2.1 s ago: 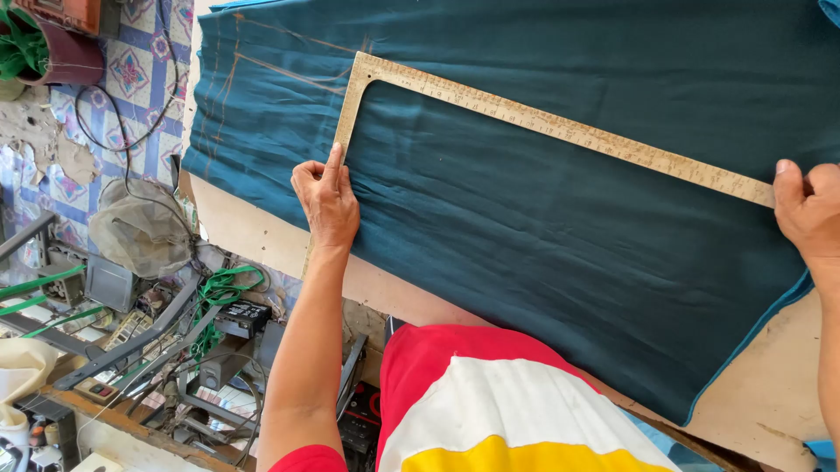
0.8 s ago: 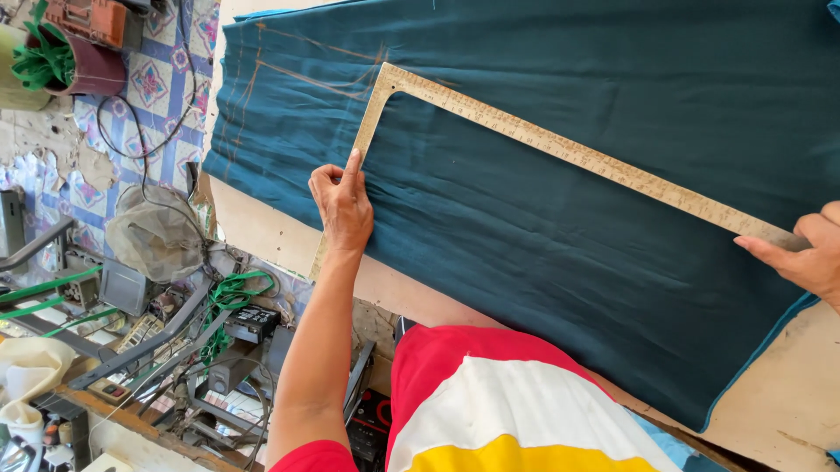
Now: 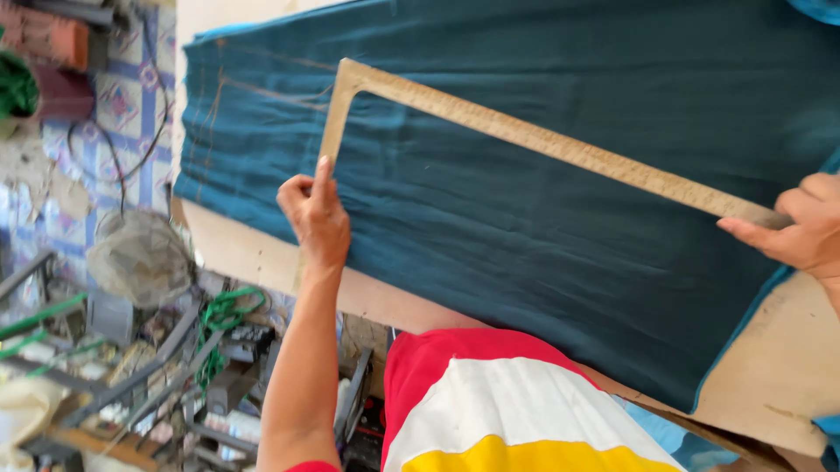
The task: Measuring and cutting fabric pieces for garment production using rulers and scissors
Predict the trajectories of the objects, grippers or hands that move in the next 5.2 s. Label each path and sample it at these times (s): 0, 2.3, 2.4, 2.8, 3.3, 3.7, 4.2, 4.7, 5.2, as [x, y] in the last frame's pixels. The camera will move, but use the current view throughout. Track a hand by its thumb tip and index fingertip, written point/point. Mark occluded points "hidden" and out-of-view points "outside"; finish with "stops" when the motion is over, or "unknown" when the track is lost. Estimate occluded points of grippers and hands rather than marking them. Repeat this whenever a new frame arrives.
L-shaped tailor's square ruler: [520, 132] hidden hidden [800, 444] [800, 444] [800, 444] outside outside [630, 288]
long curved ruler: hidden hidden hidden [599, 279] [539, 182] [396, 194] [321, 150] [349, 114] [370, 134]
left hand: [328, 182]/[323, 158] [648, 327]/[691, 335] [616, 315]/[659, 327] [449, 204]/[453, 175] [354, 118]/[339, 89] [312, 168]/[324, 148] [231, 152]/[222, 157] [231, 155]/[253, 174] [559, 186]/[590, 162]
right hand: [723, 219]/[808, 232] outside outside [691, 471]/[687, 454] [712, 244]/[704, 234] outside outside outside [579, 422]/[596, 429]

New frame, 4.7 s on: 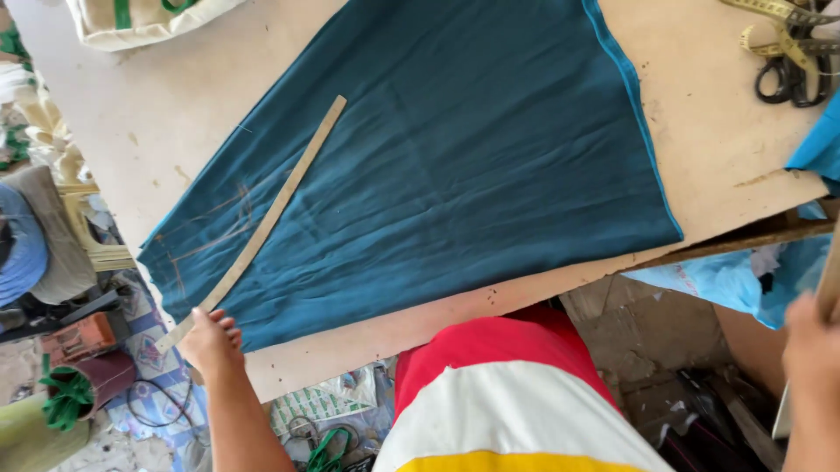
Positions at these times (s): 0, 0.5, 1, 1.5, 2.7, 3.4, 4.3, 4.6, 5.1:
L-shaped tailor's square ruler: [827, 282] [525, 190] [561, 186] [569, 167] [570, 182] [559, 185] [551, 191] [550, 197] [554, 201]
orange tailor's chalk: hidden hidden hidden [677, 324] [672, 322] hidden hidden [621, 333] [623, 337]
left hand: [197, 312]/[222, 315] [399, 161]/[394, 131] [427, 128]/[435, 105] [429, 123]/[441, 100] [430, 131]/[436, 106] [427, 126]/[434, 108] [502, 152]/[489, 122] [529, 154]/[509, 108] [534, 158]/[514, 112]
right hand: [807, 294]/[809, 318] [600, 324]/[616, 319] [615, 323]/[634, 317] [637, 310]/[663, 305] [628, 310]/[654, 306] [612, 315]/[637, 316] [609, 324]/[645, 343] [599, 327]/[627, 346] [600, 331]/[624, 351]

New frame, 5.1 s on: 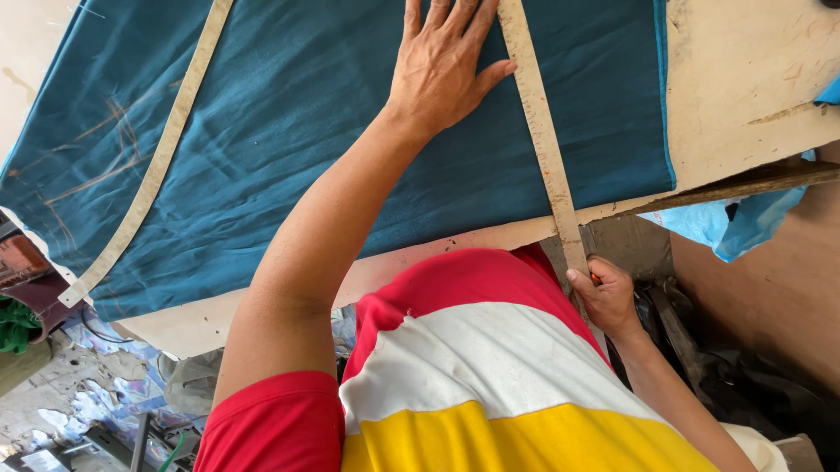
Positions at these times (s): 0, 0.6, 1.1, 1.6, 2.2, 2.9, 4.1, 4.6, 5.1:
L-shaped tailor's square ruler: [539, 121] [546, 132] [545, 131] [426, 144] [326, 190] [262, 208] [296, 218] [285, 212] [275, 206]
long curved ruler: [168, 144] [168, 144] [168, 144] [155, 158] [182, 192] [9, 110] [35, 132] stops
orange tailor's chalk: [595, 278] [601, 288] [600, 286] [530, 302] [380, 356] hidden [331, 346] hidden hidden
left hand: [522, 62]/outside [532, 71]/[513, 3] [521, 68]/[502, 6] [168, 169]/[144, 163] [192, 199]/[171, 195] [41, 126]/outside [228, 207]/[198, 179] [260, 311]/[275, 281] [268, 314]/[281, 274]
right hand: [571, 270]/[594, 291] [577, 280]/[607, 299] [577, 278]/[606, 299] [508, 297]/[541, 310] [363, 345]/[378, 364] [299, 350]/[316, 370] [316, 335]/[335, 359] [334, 327]/[338, 344] [329, 325]/[335, 342]

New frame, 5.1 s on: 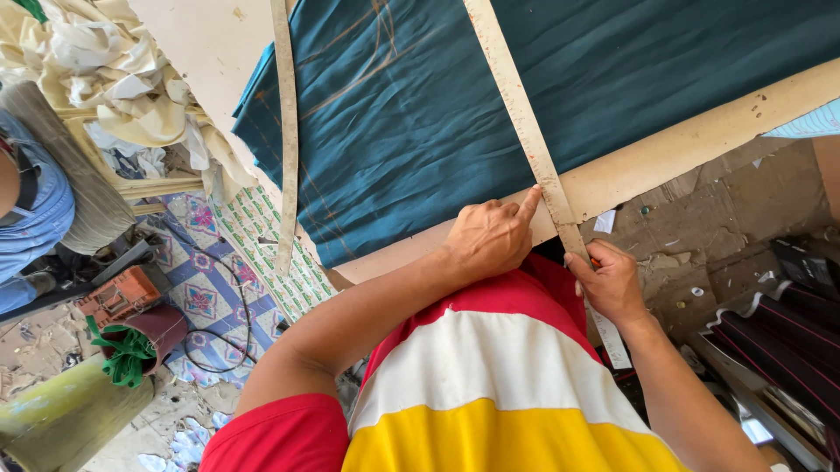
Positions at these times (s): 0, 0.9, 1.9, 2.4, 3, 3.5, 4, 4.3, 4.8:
L-shaped tailor's square ruler: [520, 111] outside outside outside outside outside outside outside outside
left hand: [526, 233]/[536, 185] [739, 151]/[759, 86] outside outside outside outside outside outside outside
right hand: [572, 253]/[582, 273] [761, 188]/[772, 207] outside outside outside outside outside outside outside

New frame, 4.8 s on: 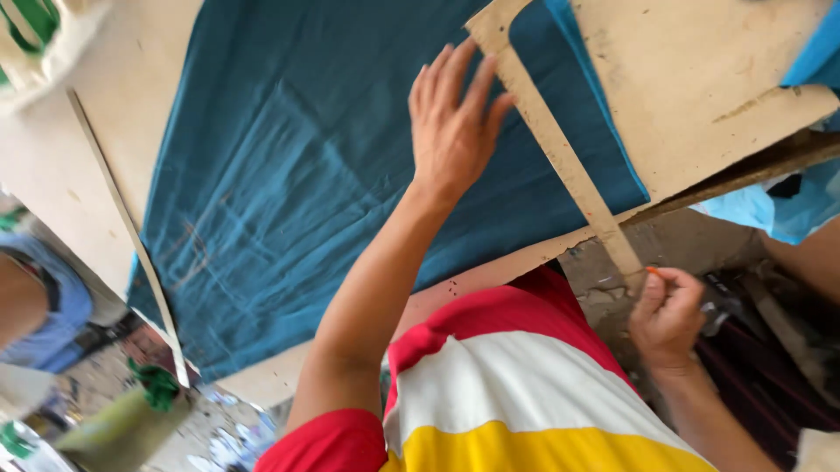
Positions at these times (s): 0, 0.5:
L-shaped tailor's square ruler: [554, 142] [667, 78]
orange tailor's chalk: [652, 270] [782, 173]
left hand: [515, 102]/[490, 64] [579, 136]/[614, 114]
right hand: [655, 278]/[664, 273] [788, 179]/[802, 178]

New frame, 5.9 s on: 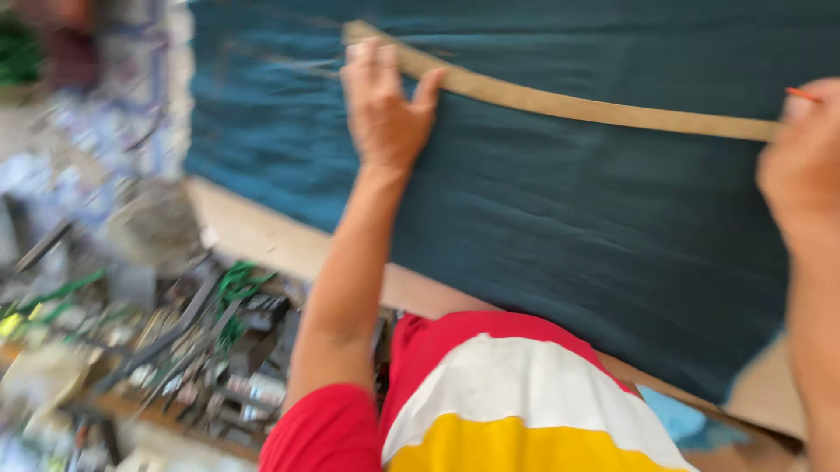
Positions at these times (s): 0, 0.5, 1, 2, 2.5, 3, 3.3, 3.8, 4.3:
long curved ruler: [564, 106] [570, 107] [562, 108] [542, 105] [601, 119] [639, 123] [685, 123] [560, 111] [615, 112]
orange tailor's chalk: hidden outside [833, 102] [817, 121] [450, 62] [382, 31] [387, 31] [721, 113] [551, 88]
left hand: [435, 69]/[386, 44] [434, 66]/[384, 41] [445, 73]/[388, 44] [447, 71]/[385, 44] [451, 79]/[383, 48] [443, 76]/[377, 45] [448, 81]/[382, 48] [446, 78]/[380, 50] [447, 72]/[385, 42]

